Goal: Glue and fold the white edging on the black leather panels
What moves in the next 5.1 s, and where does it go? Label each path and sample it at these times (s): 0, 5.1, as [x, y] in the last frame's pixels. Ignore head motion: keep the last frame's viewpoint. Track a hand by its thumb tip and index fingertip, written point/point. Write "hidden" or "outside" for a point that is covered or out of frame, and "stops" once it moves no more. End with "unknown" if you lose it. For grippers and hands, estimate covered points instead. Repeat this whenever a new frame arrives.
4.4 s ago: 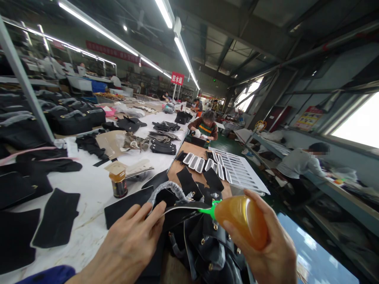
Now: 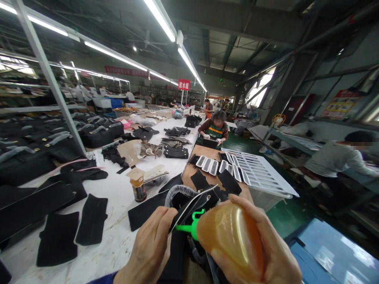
amber glue bottle with green nozzle: [228, 237] [292, 250]
left hand: [165, 221]/[179, 213] [210, 232]/[209, 235]
right hand: [218, 237]/[231, 199] [307, 247]/[289, 240]

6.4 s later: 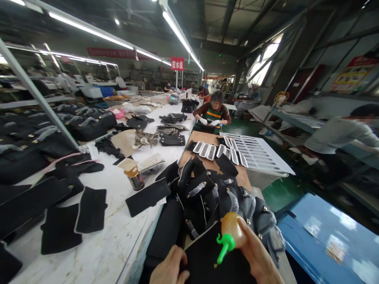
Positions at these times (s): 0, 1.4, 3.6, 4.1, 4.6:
amber glue bottle with green nozzle: hidden hidden hidden [252, 218] [243, 218]
black leather panel with white edging: [207, 259] [219, 271] [177, 221] [179, 217] [179, 215]
left hand: [180, 274]/[185, 264] [188, 271]/[188, 276] [146, 242]/[174, 230] [152, 240]/[176, 230] [152, 234]/[176, 224]

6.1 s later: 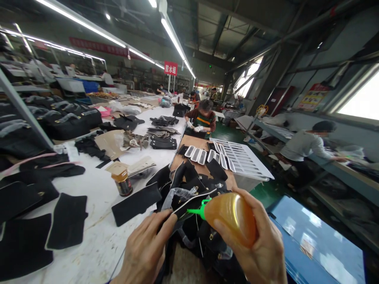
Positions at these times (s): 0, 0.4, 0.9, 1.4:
amber glue bottle with green nozzle: [229, 218] [220, 215] [225, 219] [225, 213]
black leather panel with white edging: [182, 213] [174, 220] [176, 220] [180, 216]
left hand: [157, 228]/[175, 217] [166, 225]/[170, 215] [162, 227]/[168, 215] [162, 227]/[170, 215]
right hand: [219, 218]/[232, 195] [215, 214]/[222, 192] [216, 216]/[227, 192] [215, 216]/[226, 192]

